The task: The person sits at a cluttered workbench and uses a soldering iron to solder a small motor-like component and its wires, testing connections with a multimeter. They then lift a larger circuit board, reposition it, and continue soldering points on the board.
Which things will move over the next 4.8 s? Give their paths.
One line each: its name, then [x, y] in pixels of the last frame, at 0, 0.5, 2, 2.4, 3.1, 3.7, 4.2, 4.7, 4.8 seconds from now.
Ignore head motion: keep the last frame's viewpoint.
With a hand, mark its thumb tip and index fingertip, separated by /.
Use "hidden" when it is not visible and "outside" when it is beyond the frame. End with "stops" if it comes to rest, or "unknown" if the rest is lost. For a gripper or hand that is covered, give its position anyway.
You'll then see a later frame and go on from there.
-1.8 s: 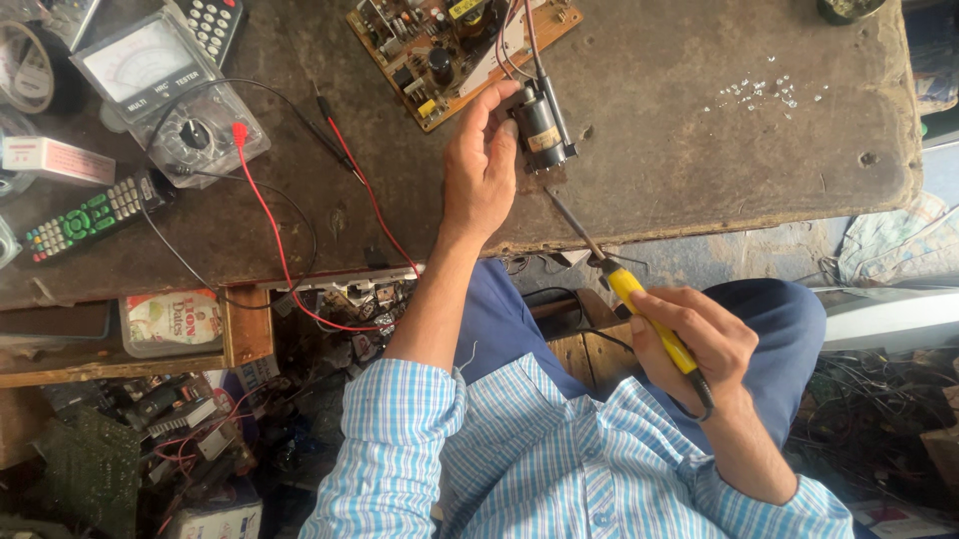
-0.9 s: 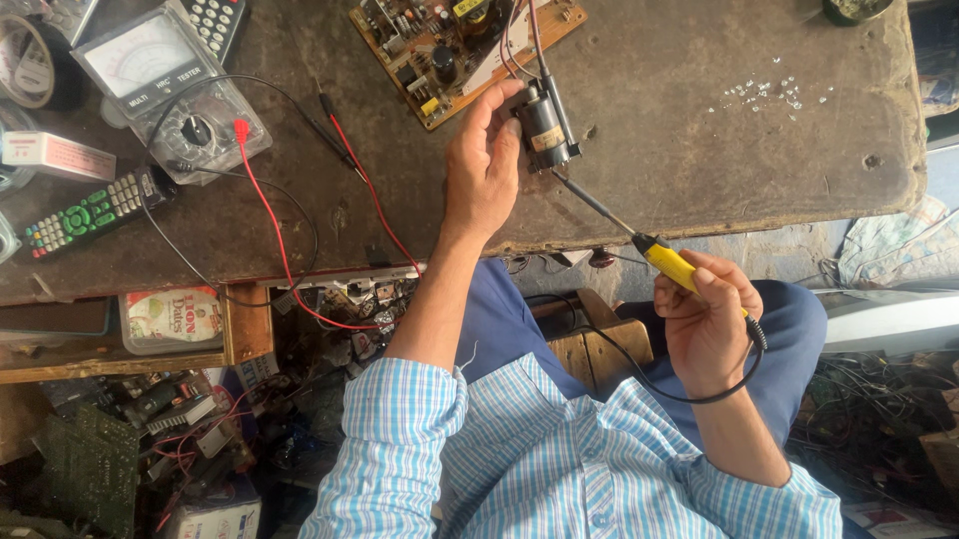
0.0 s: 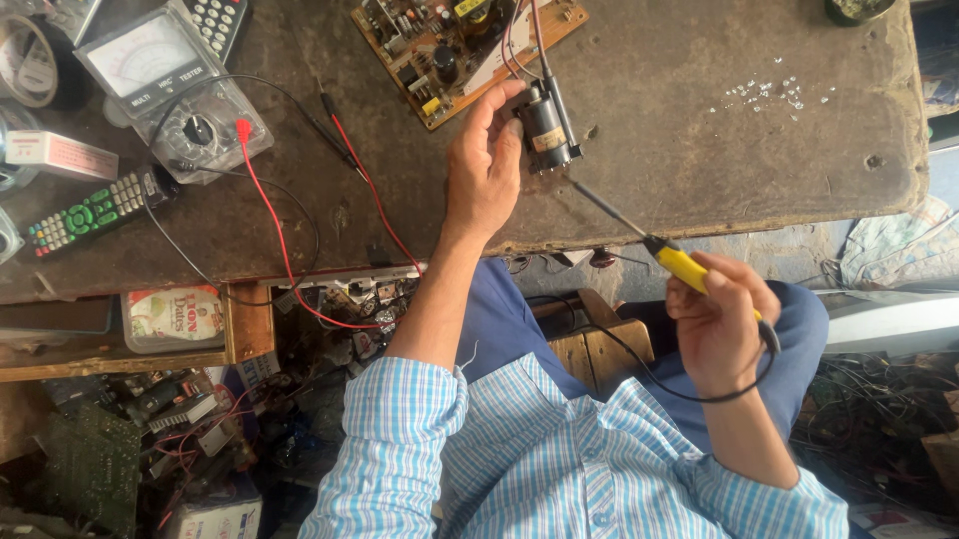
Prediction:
yellow-handled soldering iron: [671, 259] [653, 278] [642, 284] [634, 283] [629, 282] [952, 168] [954, 104] [721, 330] [724, 335]
left hand: [516, 124]/[519, 87] [526, 124]/[527, 88] [527, 125]/[528, 89] [529, 126]/[530, 90] [526, 125]/[527, 89] [509, 131]/[515, 96] [514, 130]/[520, 94] [582, 122]/[524, 105] [582, 124]/[524, 105]
right hand: [715, 279]/[696, 261] [671, 311]/[678, 293] [662, 319]/[663, 302] [651, 318]/[654, 302] [648, 315]/[649, 302] [948, 214]/[944, 204] [942, 155]/[935, 140] [752, 357]/[749, 340] [751, 364]/[751, 346]

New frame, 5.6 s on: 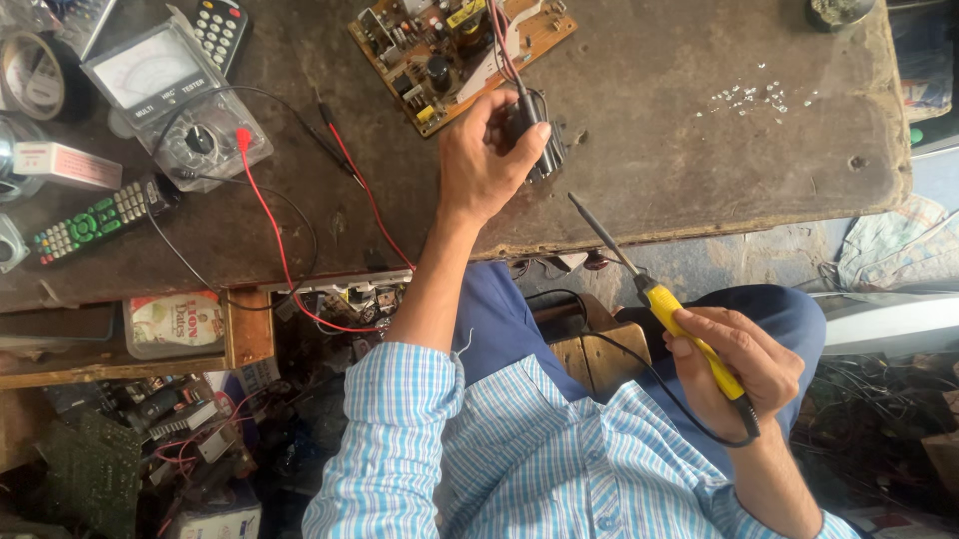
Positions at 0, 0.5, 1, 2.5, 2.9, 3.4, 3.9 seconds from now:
yellow-handled soldering iron: [658, 298] [639, 282] [624, 270] [630, 267] [624, 260] stops
left hand: [542, 128]/[524, 104] [538, 123]/[522, 91] [539, 124]/[521, 91] [515, 124]/[511, 92] stops
right hand: [680, 325]/[687, 311] [660, 309]/[666, 296] [642, 298]/[648, 282] [650, 295]/[655, 276] [648, 287]/[647, 269] [656, 281]/[649, 266] [660, 285]/[654, 272]

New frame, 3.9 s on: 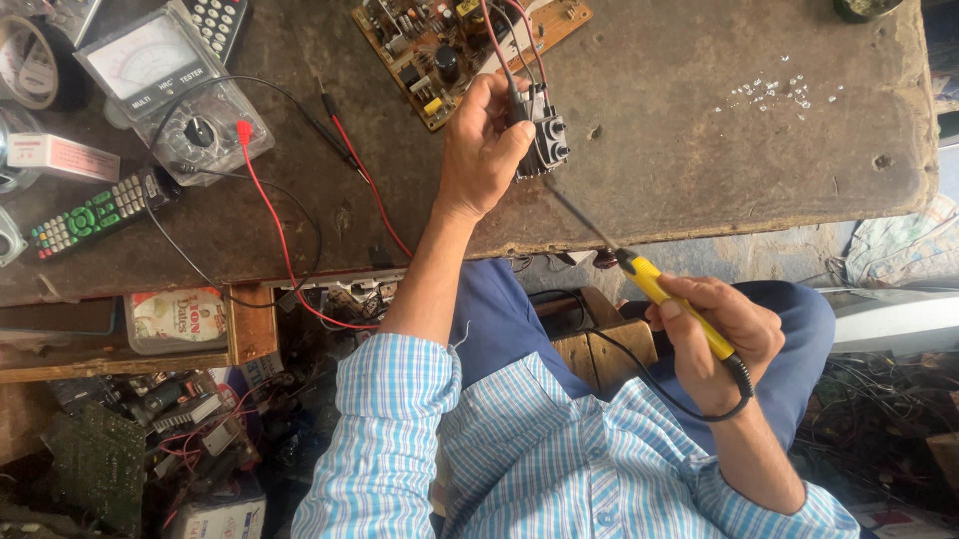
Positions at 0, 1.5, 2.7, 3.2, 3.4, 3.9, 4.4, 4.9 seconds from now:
yellow-handled soldering iron: [640, 271] [777, 377] [642, 266] stops
black cylindrical component with red wires: [541, 133] [566, 155] [552, 116] stops
left hand: [527, 125]/[524, 93] [602, 135]/[549, 112] [549, 117]/[531, 75] stops
right hand: [679, 295]/[673, 281] [806, 414]/[809, 394] [657, 299]/[659, 283] [654, 298]/[658, 283] [653, 298]/[656, 283] [653, 300]/[656, 284] [649, 300]/[651, 283] [653, 303]/[658, 290]

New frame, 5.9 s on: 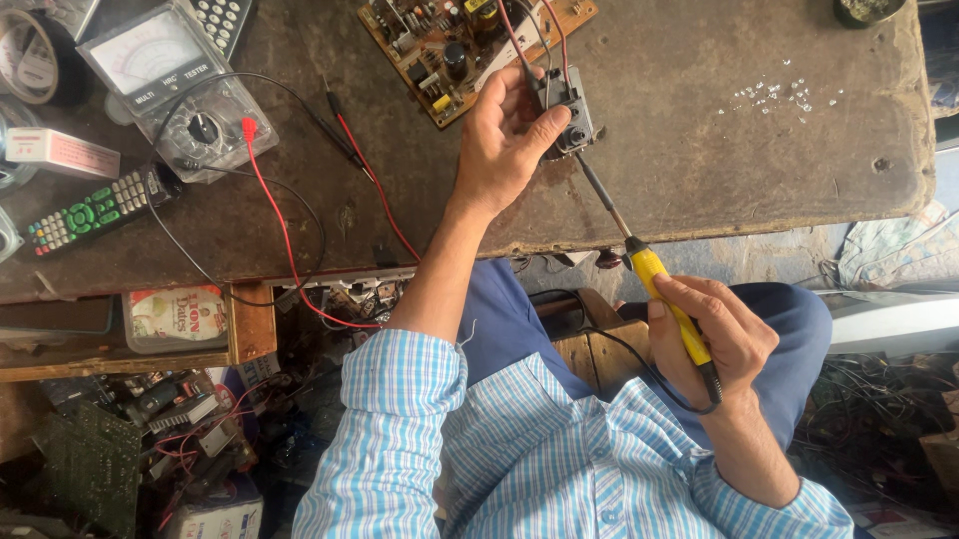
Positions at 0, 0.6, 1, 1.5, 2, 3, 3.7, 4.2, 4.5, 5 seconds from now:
yellow-handled soldering iron: [646, 262] [658, 243] [657, 245] [654, 259] [646, 256] [651, 270] [673, 263] [665, 272] [661, 268] [676, 220]
left hand: [563, 112]/[543, 76] [564, 114]/[544, 76] [563, 115]/[543, 77] [562, 114]/[542, 78] [561, 113]/[542, 78] [586, 116]/[547, 92] [576, 110]/[565, 90] [576, 108]/[565, 91] [575, 109]/[559, 85] [602, 80]/[569, 34]
right hand: [661, 295]/[665, 279] [682, 278]/[681, 252] [680, 279]/[682, 255] [677, 294]/[681, 271] [669, 292]/[671, 270] [674, 308]/[677, 286] [696, 296]/[697, 277] [689, 307]/[694, 288] [686, 305]/[689, 285] [664, 259]/[662, 250]

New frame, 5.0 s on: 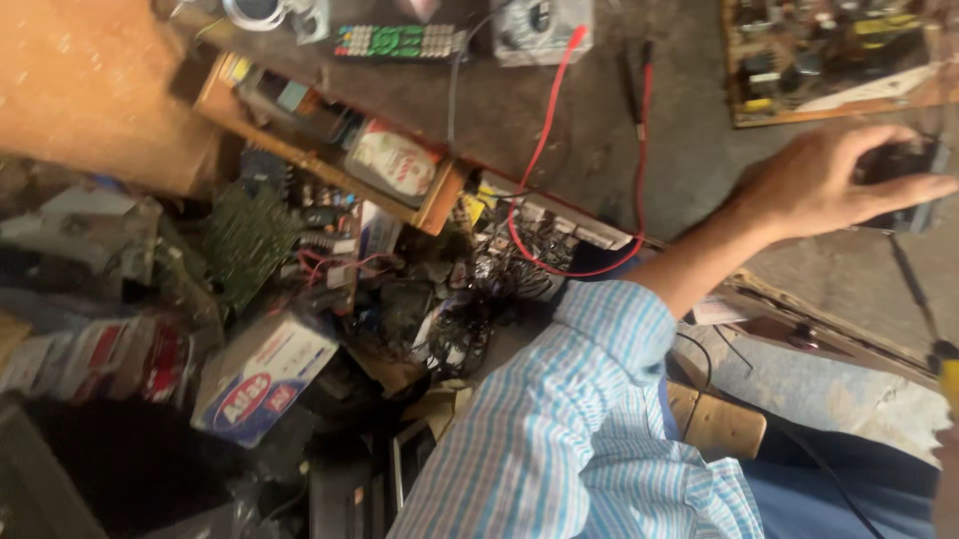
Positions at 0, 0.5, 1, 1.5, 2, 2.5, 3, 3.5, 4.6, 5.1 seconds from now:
yellow-handled soldering iron: [949, 368] outside outside outside outside [919, 422] [898, 419] [904, 429] [915, 415] [931, 422]
black cylindrical component with red wires: [904, 180] [928, 200] [909, 224] [911, 225] [907, 222] [909, 220] [906, 220] [906, 220] [913, 212] [910, 211]
left hand: outside outside outside/[928, 183] outside/[920, 189] [955, 223]/[917, 178] [956, 224]/[920, 179] [953, 223]/[916, 177] [952, 222]/[915, 178] outside/[906, 176] outside/[907, 175]

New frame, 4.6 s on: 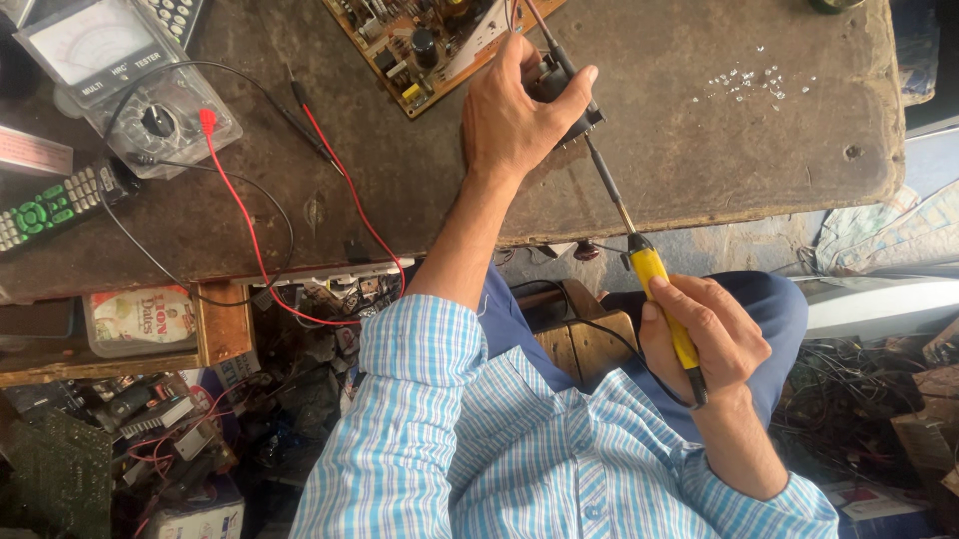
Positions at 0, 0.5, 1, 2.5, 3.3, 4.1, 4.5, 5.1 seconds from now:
yellow-handled soldering iron: [646, 262] [658, 260] [646, 259] [639, 264] [649, 262] [680, 281] [865, 285] [750, 319]
black cylindrical component with red wires: [565, 99] [562, 100] [562, 99] [566, 97] [566, 98] [565, 99] [577, 114] [581, 116]
left hand: [591, 75]/[543, 73] [586, 75]/[542, 72] [584, 75]/[547, 70] [588, 72]/[549, 68] [588, 73]/[549, 69] [591, 76]/[548, 74] [605, 86]/[557, 87] [534, 173]/[517, 175]
right hand: [657, 293]/[660, 278] [665, 294]/[667, 278] [656, 292]/[661, 276] [650, 294]/[657, 281] [663, 296]/[668, 279] [689, 305]/[701, 292] [846, 358]/[850, 329] [738, 342]/[741, 318]

